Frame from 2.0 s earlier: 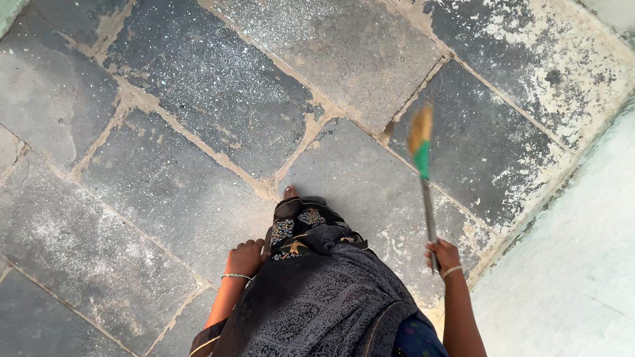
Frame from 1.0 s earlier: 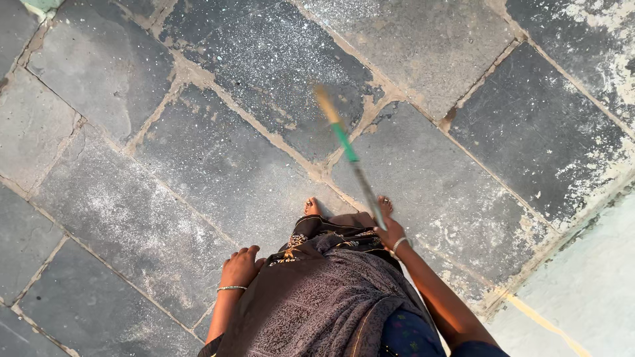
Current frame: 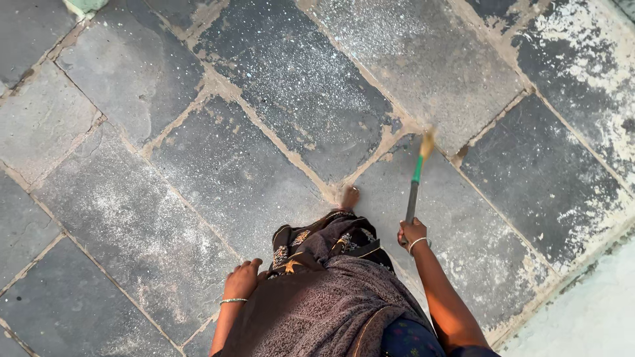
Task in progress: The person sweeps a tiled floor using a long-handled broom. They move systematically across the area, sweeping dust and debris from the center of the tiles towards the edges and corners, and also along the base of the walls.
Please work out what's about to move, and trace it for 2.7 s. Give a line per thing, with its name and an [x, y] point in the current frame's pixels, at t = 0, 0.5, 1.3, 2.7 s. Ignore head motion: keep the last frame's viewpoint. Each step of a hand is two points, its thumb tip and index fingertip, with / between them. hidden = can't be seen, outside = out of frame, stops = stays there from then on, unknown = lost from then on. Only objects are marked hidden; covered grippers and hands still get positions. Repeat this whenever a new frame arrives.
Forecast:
grass broom with green and metal handle: [417, 177] [278, 145] [304, 113] [486, 98]
left hand: [267, 272]/[259, 264] [260, 253]/[257, 245] [271, 202]/[262, 196] [257, 62]/[250, 58]
right hand: [393, 217]/[397, 215] [328, 190]/[329, 175] [337, 155]/[336, 146] [550, 123]/[552, 137]

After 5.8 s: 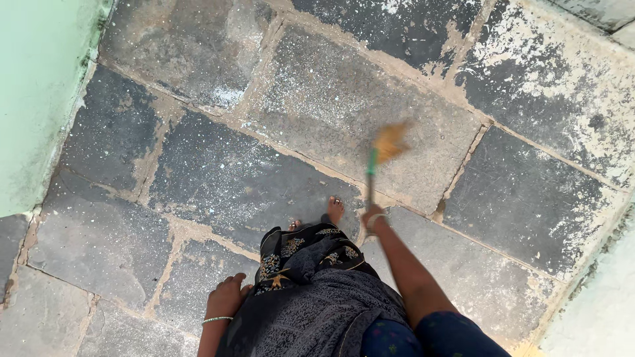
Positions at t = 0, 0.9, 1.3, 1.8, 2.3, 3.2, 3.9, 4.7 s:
grass broom with green and metal handle: [372, 167] [400, 140] [301, 149] [495, 148] [308, 76] [489, 56] [588, 17] outside
left hand: [250, 286]/[243, 276] [261, 271]/[254, 262] [268, 253]/[264, 243] [279, 189]/[277, 181] [280, 105]/[273, 95] [278, 66]/[285, 64] [374, 13]/[369, 9] [367, 37]/[363, 35]
right hand: [361, 218]/[365, 211] [384, 185]/[388, 183] [360, 197]/[357, 189] [463, 191]/[466, 202] [371, 123]/[365, 110] [453, 96]/[456, 103] [542, 63]/[555, 68] outside

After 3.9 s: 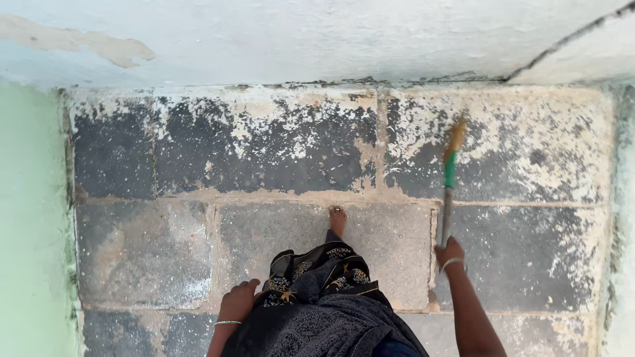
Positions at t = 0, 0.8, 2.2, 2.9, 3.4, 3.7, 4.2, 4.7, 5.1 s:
grass broom with green and metal handle: [449, 180] [297, 151] [240, 270] [236, 323] [223, 279] [198, 339] [240, 232] [209, 204] [173, 218]
left hand: [260, 294]/[256, 283] [264, 316]/[261, 306] outside outside outside outside outside outside [149, 340]/[147, 335]
right hand: [429, 239]/[444, 234] [344, 212]/[344, 193] [282, 308]/[282, 291] [288, 342]/[280, 321] [282, 315]/[273, 291] [256, 332]/[245, 320] [303, 288]/[303, 269] [246, 260]/[245, 241] [236, 243]/[230, 220]

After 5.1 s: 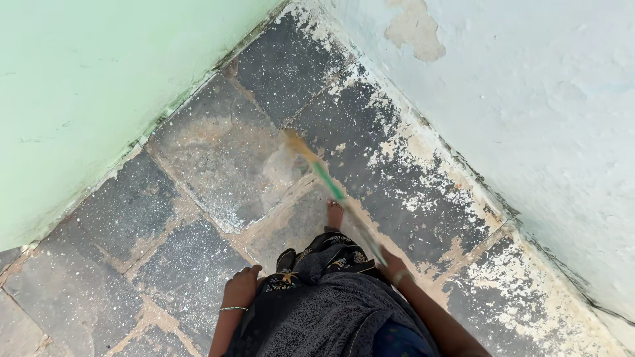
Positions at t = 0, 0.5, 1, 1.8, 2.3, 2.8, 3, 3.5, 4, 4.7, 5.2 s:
grass broom with green and metal handle: [335, 192] [434, 197] [339, 107] [294, 158] [261, 199] [373, 176] [393, 192] [305, 55] [326, 31] outside outside
left hand: [264, 278]/[258, 269] [262, 265]/[255, 256] [261, 268]/[256, 259] [249, 261]/[244, 252] [221, 248]/[218, 238] [205, 230]/[202, 222] [202, 222]/[199, 214] [197, 188]/[203, 182] [211, 162]/[208, 157] [214, 145]/[212, 142] [210, 131]/[208, 128]
right hand: [372, 264]/[377, 240] [414, 207]/[420, 211] [368, 164]/[374, 148] [349, 209]/[345, 186] [318, 223]/[311, 207] [367, 246]/[379, 243] [366, 217]/[372, 221] [321, 108]/[331, 104] [337, 82]/[345, 76] [348, 53]/[353, 35] [350, 39]/[353, 19]

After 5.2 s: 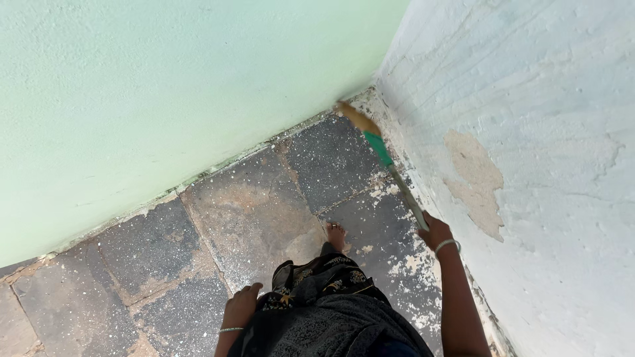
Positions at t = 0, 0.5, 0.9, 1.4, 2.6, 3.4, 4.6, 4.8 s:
grass broom with green and metal handle: [385, 160] [379, 157] [304, 165] [360, 187] [357, 231] [374, 267] [282, 302] [225, 341]
left hand: [262, 297]/[260, 286] [260, 297]/[258, 287] [257, 298]/[261, 288] [253, 310]/[253, 300] [214, 330]/[206, 313] outside outside outside
right hand: [414, 227]/[422, 204] [416, 221]/[419, 196] [341, 214]/[339, 201] [390, 256]/[395, 236] [355, 284]/[361, 277] [363, 315]/[365, 310] [303, 348]/[303, 337] [285, 355]/[275, 336]

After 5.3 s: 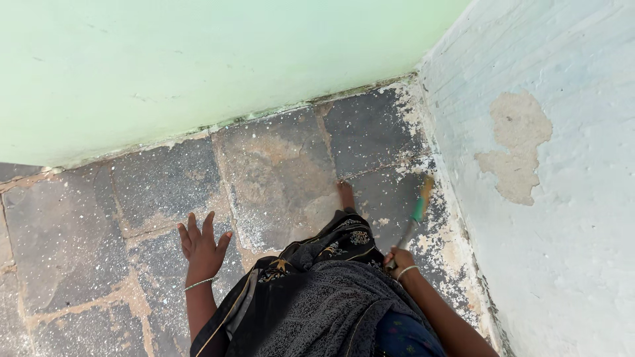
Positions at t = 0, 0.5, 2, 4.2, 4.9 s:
grass broom with green and metal handle: [418, 215] [434, 144] [292, 128] [297, 95] [305, 125]
left hand: [232, 235]/[212, 215] [269, 175]/[253, 156] [279, 189]/[261, 177] [262, 303]/[244, 299] [263, 301]/[246, 298]
right hand: [390, 245]/[389, 248] [411, 139]/[411, 139] [319, 160]/[319, 159] [330, 88]/[334, 88] [365, 141]/[364, 141]

